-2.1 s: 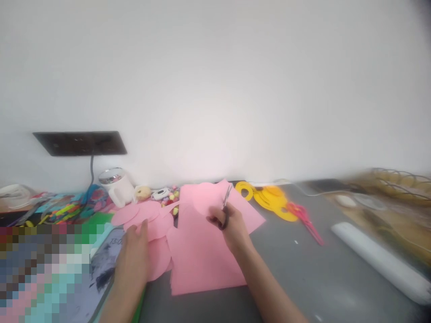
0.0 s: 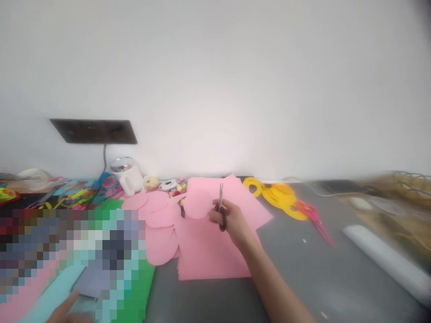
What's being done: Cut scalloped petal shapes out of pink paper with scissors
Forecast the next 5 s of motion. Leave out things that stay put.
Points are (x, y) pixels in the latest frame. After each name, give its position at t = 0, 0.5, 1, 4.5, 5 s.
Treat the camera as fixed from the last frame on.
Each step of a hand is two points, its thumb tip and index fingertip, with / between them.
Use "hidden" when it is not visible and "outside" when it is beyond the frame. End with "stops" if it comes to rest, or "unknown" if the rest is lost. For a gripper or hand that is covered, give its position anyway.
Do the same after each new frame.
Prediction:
black-handled scissors: (222, 211) (222, 211) (211, 222) (240, 215) (244, 208)
pink paper circle: (197, 204) (197, 203) (178, 227) (145, 200) (145, 200)
pink paper sheet with round cutout: (240, 205) (240, 205) (240, 205) (273, 187) (259, 188)
right hand: (210, 213)/(212, 205) (210, 211)/(211, 205) (201, 234)/(200, 225) (290, 221)/(288, 198) unknown

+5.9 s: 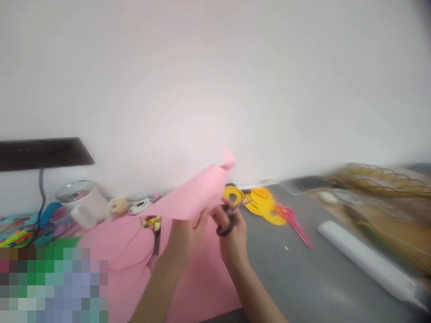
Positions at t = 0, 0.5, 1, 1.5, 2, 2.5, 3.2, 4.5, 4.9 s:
black-handled scissors: (228, 216) (218, 217) (201, 227) (197, 228) (199, 226) (200, 226) (202, 225) (205, 224) (207, 224)
pink paper sheet with round cutout: (195, 193) (171, 200) (169, 203) (167, 206) (167, 208) (169, 207) (171, 207) (174, 206) (175, 207)
left hand: (209, 212)/(209, 214) (191, 202)/(189, 209) unknown
right hand: (219, 205)/(222, 200) (202, 213)/(206, 208) (183, 233)/(187, 229) (181, 238)/(191, 233) (183, 240)/(189, 224) (184, 234)/(192, 225) (184, 231)/(196, 225) (189, 228)/(203, 228) (190, 230)/(205, 226)

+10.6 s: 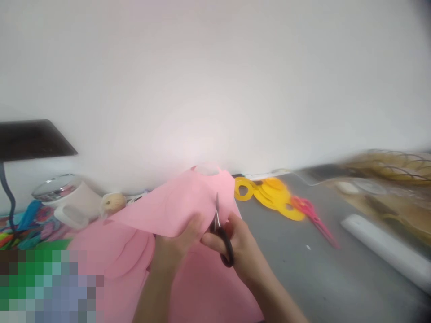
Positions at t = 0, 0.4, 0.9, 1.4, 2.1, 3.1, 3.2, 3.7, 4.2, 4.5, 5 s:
right hand: (197, 241)/(212, 225) (196, 240)/(214, 228) (198, 240)/(212, 232) (197, 241)/(211, 228) (196, 241)/(209, 225) (195, 234)/(205, 224) (195, 234)/(206, 225) (197, 233)/(209, 230) (198, 235)/(209, 226) (198, 236)/(208, 230) (193, 240)/(198, 234)

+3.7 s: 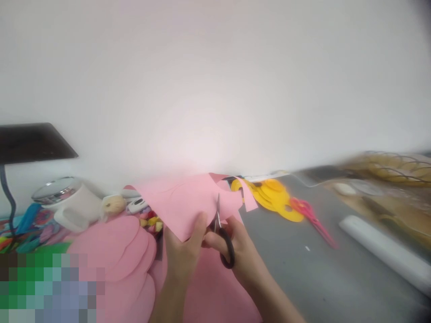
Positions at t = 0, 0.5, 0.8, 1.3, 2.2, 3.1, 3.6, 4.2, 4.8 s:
left hand: (204, 210)/(197, 208) (202, 211)/(190, 208) (201, 211)/(187, 211) (201, 209)/(195, 220) (209, 213)/(204, 215) (205, 214)/(202, 230) (202, 212)/(198, 221) (207, 213)/(203, 213) (209, 213)/(207, 219)
right hand: (199, 235)/(210, 232) (200, 237)/(211, 228) (200, 238)/(210, 232) (195, 242)/(199, 236) (196, 242)/(212, 241) (196, 243)/(208, 251) (197, 244)/(208, 255) (196, 239)/(201, 215) (195, 244)/(212, 241)

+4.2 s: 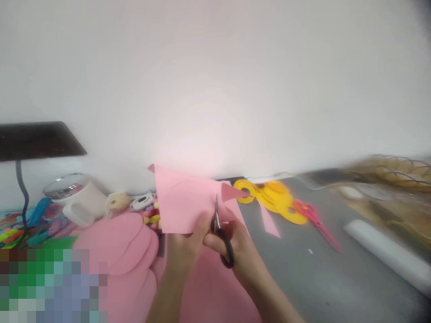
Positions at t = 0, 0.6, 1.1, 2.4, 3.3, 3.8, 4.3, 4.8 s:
left hand: (209, 211)/(205, 211) (210, 211)/(208, 217) (208, 213)/(205, 215) (210, 212)/(208, 217) (206, 212)/(206, 221) (206, 213)/(206, 215) (208, 213)/(205, 215) (205, 214)/(207, 225)
right hand: (197, 236)/(203, 213) (196, 240)/(213, 239) (198, 242)/(202, 211) (196, 241)/(204, 211) (198, 241)/(205, 222) (199, 243)/(206, 215) (203, 241)/(209, 216) (202, 242)/(209, 218)

